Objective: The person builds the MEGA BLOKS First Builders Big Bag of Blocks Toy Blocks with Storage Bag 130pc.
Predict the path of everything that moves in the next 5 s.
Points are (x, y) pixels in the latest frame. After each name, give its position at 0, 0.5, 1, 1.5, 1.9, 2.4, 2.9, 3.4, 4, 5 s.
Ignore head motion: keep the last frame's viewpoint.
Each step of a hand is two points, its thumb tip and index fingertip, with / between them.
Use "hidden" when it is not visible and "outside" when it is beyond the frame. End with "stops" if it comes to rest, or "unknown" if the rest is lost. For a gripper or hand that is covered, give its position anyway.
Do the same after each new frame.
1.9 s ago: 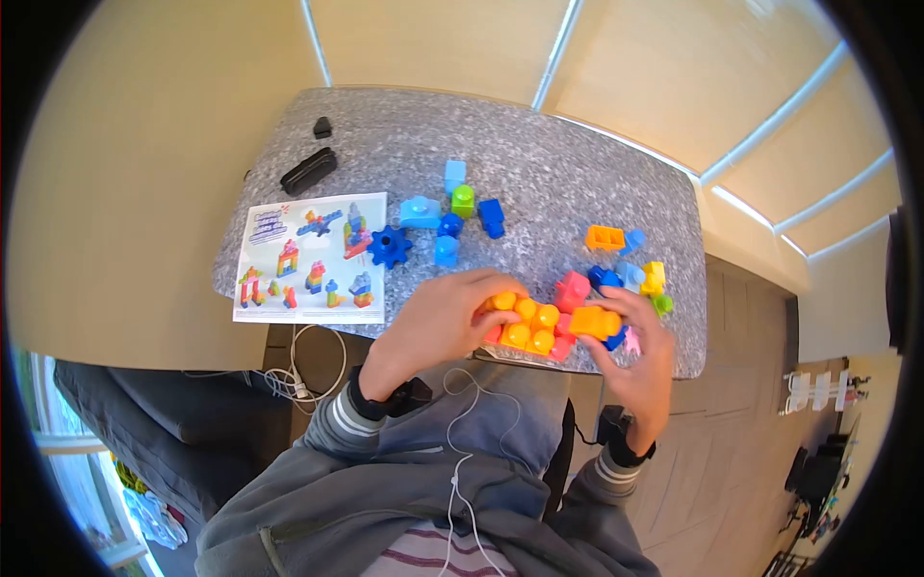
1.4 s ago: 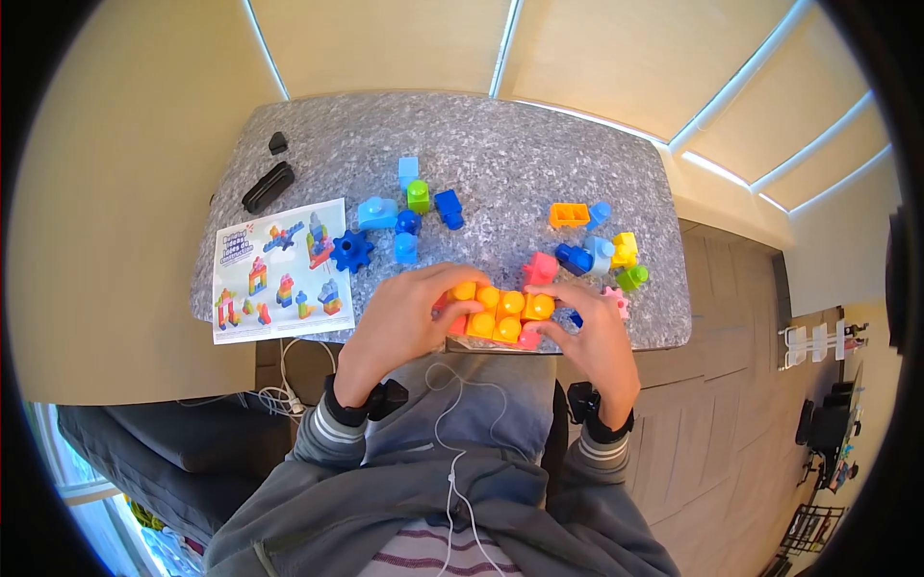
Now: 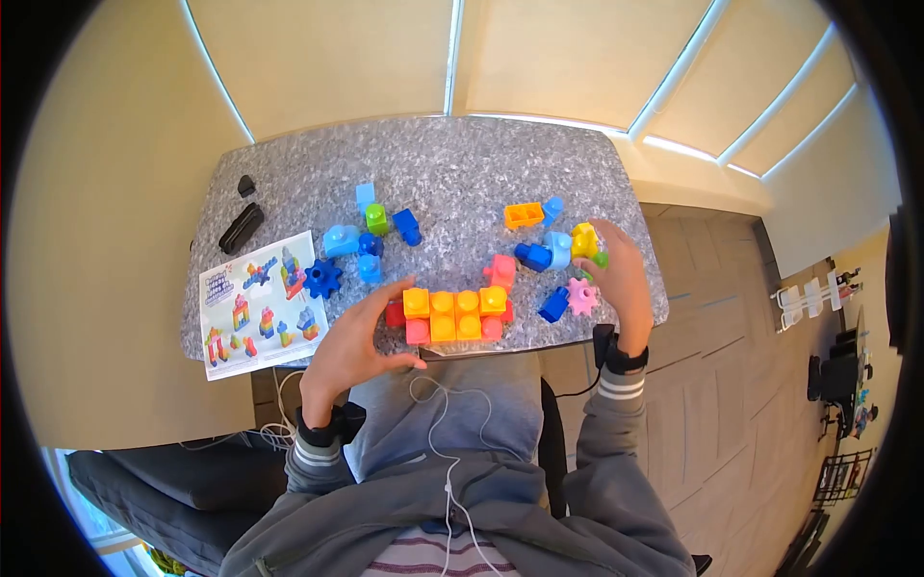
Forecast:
yellow block: (583, 247) (577, 223) (477, 337) (369, 280) (413, 298) (416, 305) stops
yellow block: (583, 232) (595, 226) (510, 329) (527, 305) (524, 290) (498, 295) stops
green block: (377, 219) (377, 219) (377, 219) (377, 219) (377, 219) (377, 219) (381, 225) (381, 266) (414, 281) (416, 285)
green block: (599, 261) (599, 261) (599, 261) (599, 261) (599, 261) (599, 261) (599, 261) (601, 251) (505, 283) (503, 283)
left hand: (427, 365)/(408, 276) (412, 351)/(396, 279) (477, 372)/(507, 343) (377, 299)/(355, 247) (403, 318)/(416, 275) (380, 244)/(384, 198) (369, 218)/(375, 201) (364, 281)/(372, 241) (392, 313)/(431, 258) (405, 339)/(364, 249)
right hand: (578, 251)/(594, 216) (588, 232)/(592, 209) (512, 341)/(497, 300) (522, 321)/(520, 270) (527, 308)/(525, 267) (500, 311)/(493, 271) (588, 257)/(605, 233) (589, 256)/(602, 228) (497, 303)/(506, 256) (522, 234)/(508, 202)

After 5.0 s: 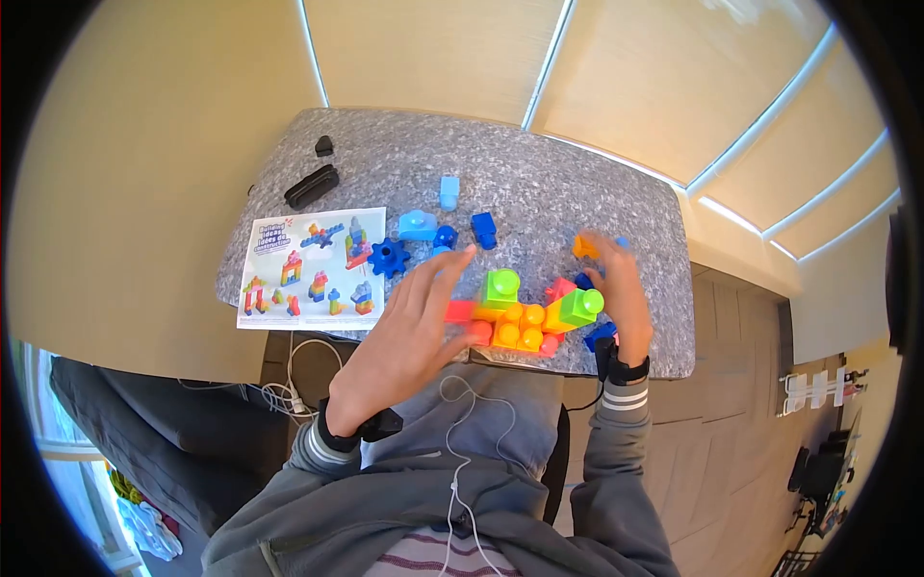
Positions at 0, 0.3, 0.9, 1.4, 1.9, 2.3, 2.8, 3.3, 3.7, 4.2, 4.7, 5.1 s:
orange two-stud block: (586, 247) (588, 263) (552, 346) (548, 297) (519, 310) (529, 311) (529, 311) (529, 311) (529, 311) hidden hidden hidden
dark blue block: (484, 229) (484, 229) (484, 229) (484, 229) (484, 229) (484, 229) (489, 235) (496, 222) (526, 249) (539, 298) (533, 308) (533, 308)
dark blue block: (583, 281) (583, 281) (583, 281) (583, 281) (583, 281) (583, 281) (590, 295) (623, 267) (592, 289) (560, 304) (553, 312) (553, 312)
left hand: (474, 336)/(464, 242) (479, 343)/(485, 258) (512, 358)/(557, 330) (504, 321)/(524, 258) (494, 312)/(518, 263) (485, 283)/(491, 226) (475, 249)/(502, 223) (490, 236)/(498, 205) (525, 273)/(515, 218) (530, 316)/(550, 279) (512, 314)/(531, 280) (443, 244)/(451, 215)
right hand: (588, 265)/(583, 232) (591, 268)/(589, 241) (567, 339)/(554, 298) (564, 305)/(567, 285) (541, 308)/(536, 308) (609, 281)/(617, 269) (589, 301)/(584, 275) (627, 275)/(633, 246) (595, 300)/(611, 261) (558, 317)/(565, 286) (553, 330)/(563, 289) (595, 360)/(612, 322)

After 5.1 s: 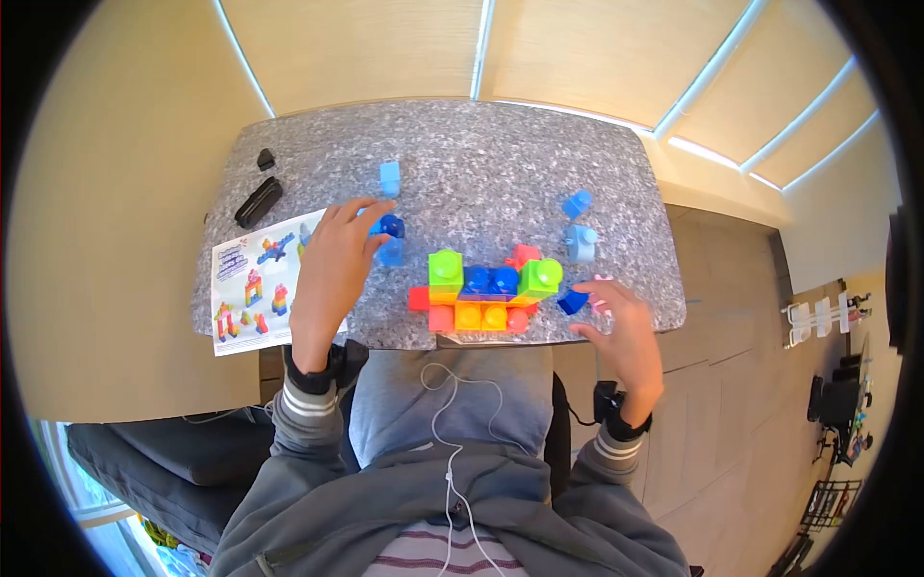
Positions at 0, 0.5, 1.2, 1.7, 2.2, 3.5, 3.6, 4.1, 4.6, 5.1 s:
dark blue block: (391, 226) (390, 218) (479, 256) (480, 272) stops
dark blue block: (573, 300) (568, 292) (575, 266) (523, 269) (510, 261) (512, 276) stops
medium blue block: (390, 252) (390, 252) (390, 252) (390, 252) (390, 252) (390, 252) (390, 252) (390, 252) (386, 266) (367, 224)
medium blue block: (576, 203) (576, 203) (576, 203) (576, 203) (576, 203) (576, 203) (576, 203) (573, 217) (566, 214) (602, 206)
small light blue block: (390, 177) (390, 177) (390, 177) (390, 177) (390, 177) (390, 177) (390, 177) (394, 206) stops
left hand: (384, 234)/(387, 203) (379, 222)/(389, 200) (482, 273)/(490, 233) (483, 292)/(482, 248) (472, 288)/(478, 250) (377, 173)/(386, 148) (383, 179)/(395, 152) (391, 207)/(406, 180) (395, 276)/(393, 241) (390, 244)/(371, 181)
right hand: (571, 326)/(581, 283) (578, 291)/(570, 267) (568, 275)/(598, 226) (518, 288)/(532, 237) (505, 288)/(531, 249) (586, 239)/(590, 204) (583, 229)/(588, 194) (572, 228)/(570, 195) (576, 214)/(574, 193) (609, 214)/(617, 175)

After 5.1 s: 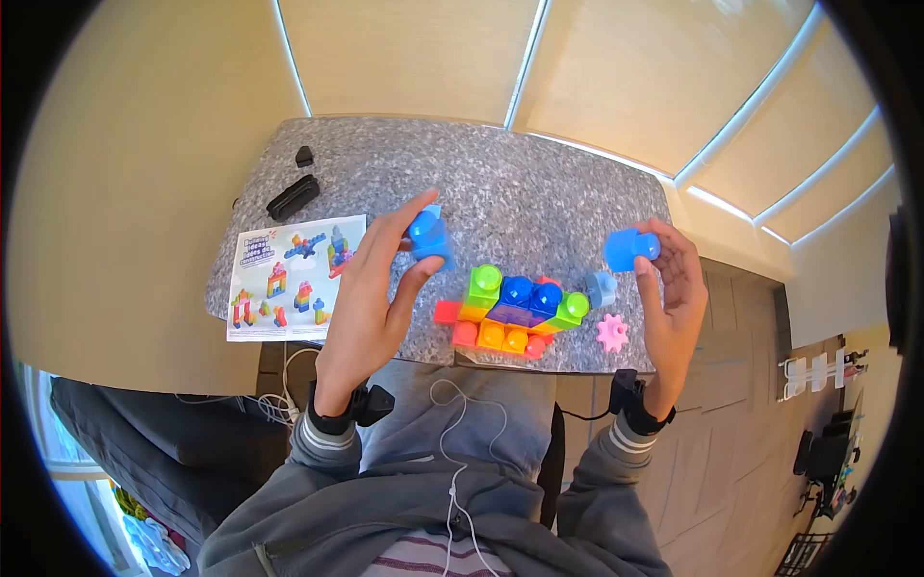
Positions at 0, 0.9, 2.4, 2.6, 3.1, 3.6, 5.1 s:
medium blue block: (429, 238) (529, 286) (525, 288) (525, 288) (525, 288) (525, 288) (518, 295)
medium blue block: (631, 250) (560, 290) (560, 296) (560, 296) (560, 296) (560, 296) (546, 306)
wide rounded light blue block: (396, 231) (396, 231) (369, 220) (450, 232) (550, 276) stops
small light blue block: (433, 211) (433, 211) (433, 211) (433, 211) (433, 211) (436, 237) (590, 256)
left hand: (437, 259)/(429, 198) (515, 307)/(526, 257) (344, 221)/(380, 185) (426, 251)/(425, 194) (535, 300)/(543, 242) (434, 241)/(457, 217) (470, 337)/(462, 263)
right hand: (635, 257)/(646, 222) (550, 308)/(561, 265) (563, 317)/(584, 276) (575, 319)/(608, 272) (556, 292)/(578, 257) (572, 316)/(624, 248) (534, 337)/(552, 304)

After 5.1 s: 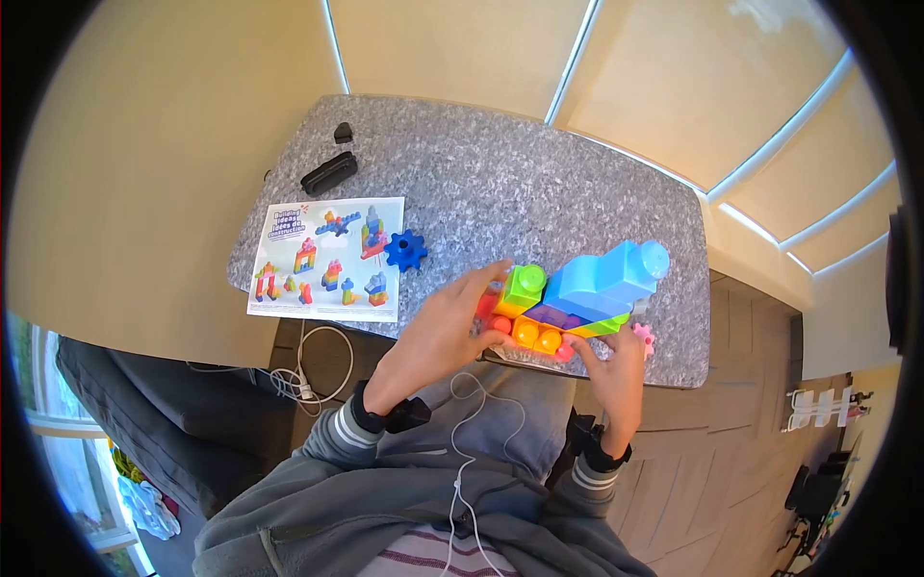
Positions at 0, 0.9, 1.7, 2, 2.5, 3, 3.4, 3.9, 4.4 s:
block structure with red and orange base: (536, 336) (542, 301) stops
yellow block: (585, 330) (587, 295) stops
green block: (524, 284) (536, 233) stops
green block: (611, 322) (613, 279) stops
dark blue block: (540, 313) (549, 268) stops
dark blue block: (563, 322) (571, 280) stops
medium blue block: (557, 296) (565, 251) stops
medium blue block: (585, 310) (593, 265) stops
wide rounded light blue block: (589, 286) (598, 234) stops
small light blue block: (638, 265) (638, 204) stops
light blue block with peg: hidden (627, 296) (616, 336) (583, 342) (578, 345) (555, 352) (514, 283) (525, 285) (530, 281)
dark blue gear: (406, 250) (415, 253) (477, 315) (476, 319) (509, 340) (545, 332) stops
left hand: (503, 333)/(504, 257) (412, 270)/(419, 235) (483, 324)/(478, 299) (477, 328)/(477, 300) (488, 348)/(522, 334) (534, 364)/(553, 325) (492, 290)/(509, 254) (492, 293)/(528, 260) (534, 301)/(529, 261)
right hand: (564, 339)/(586, 308) (616, 310)/(641, 281) (618, 353)/(638, 318) (591, 359)/(607, 322) (590, 358)/(604, 326) (566, 368)/(583, 338) (570, 351)/(586, 328) (512, 366)/(511, 330) (513, 363)/(514, 329)

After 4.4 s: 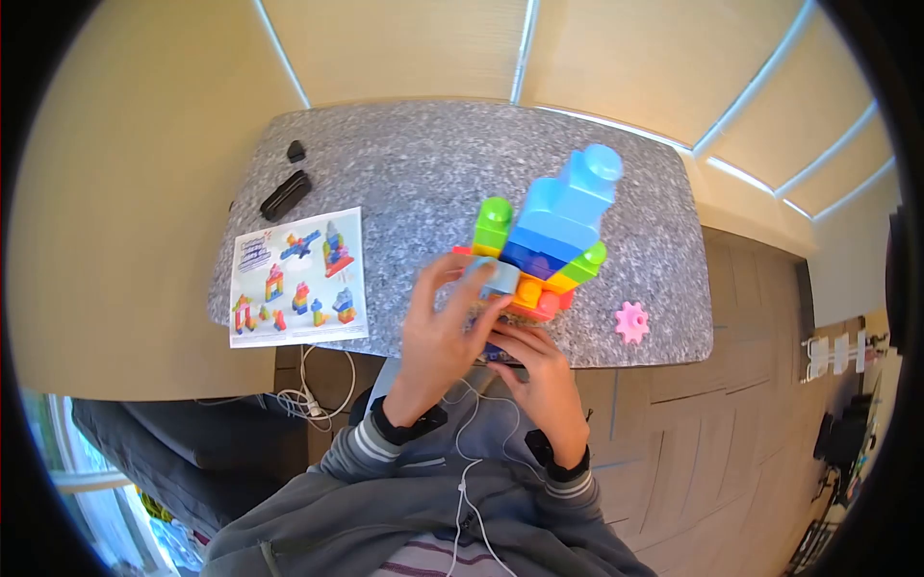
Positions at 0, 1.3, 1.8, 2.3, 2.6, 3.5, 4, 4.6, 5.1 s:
block structure with red and orange base: (525, 294) (525, 294) (581, 305) (629, 296) (624, 285) (567, 274) (539, 280) stops
yellow block: (485, 251) (485, 251) (549, 264) (633, 250) (629, 234) (542, 217) (493, 225) stops
yellow block: (563, 281) (563, 281) (624, 291) (685, 291) (680, 273) (609, 253) (574, 252) stops
green block: (494, 221) (494, 221) (574, 248) (661, 236) (651, 217) (550, 189) (499, 196) stops
green block: (585, 263) (585, 263) (652, 280) (714, 282) (705, 260) (627, 229) (588, 229) stops
dark blue block: (514, 255) (514, 255) (591, 274) (670, 264) (664, 244) (569, 222) (523, 227) stops
dark blue block: (540, 265) (540, 265) (611, 280) (682, 274) (676, 255) (592, 233) (550, 237) stops
medium blue block: (525, 238) (525, 238) (610, 256) (691, 250) (682, 228) (580, 198) (530, 207) stops
medium blue block: (557, 250) (557, 250) (636, 267) (708, 263) (698, 240) (610, 213) (562, 217) stops
wide rounded light blue block: (557, 213) (557, 213) (646, 241) (720, 240) (706, 213) (608, 176) (557, 180) stops
small light blue block: (592, 173) (592, 173) (685, 217) (755, 223) (737, 193) (633, 143) (581, 137) stops
light blue block with peg: (497, 276) (495, 273) (562, 293) (638, 280) (631, 261) (545, 243) (507, 252) stops
dark blue gear: (497, 348) (497, 348) (497, 348) (511, 332) stops
pink block with peg: hidden hidden (561, 231) (561, 231) (561, 231) (473, 208) (485, 270) (558, 274) (548, 268)
left hand: (501, 299)/(486, 258) (461, 315)/(443, 247) (534, 353)/(521, 282) (517, 350)/(520, 310) (498, 331)/(511, 298) (467, 219)/(479, 195) (505, 294)/(464, 222) (511, 297)/(505, 244) (505, 304)/(509, 255)
right hand: (492, 364)/(487, 329) (577, 325)/(627, 274) (582, 319)/(611, 276) (644, 309)/(677, 273) (641, 292)/(669, 260) (571, 280)/(602, 242) (529, 305)/(603, 240) (538, 287)/(587, 251) (540, 288)/(574, 253)

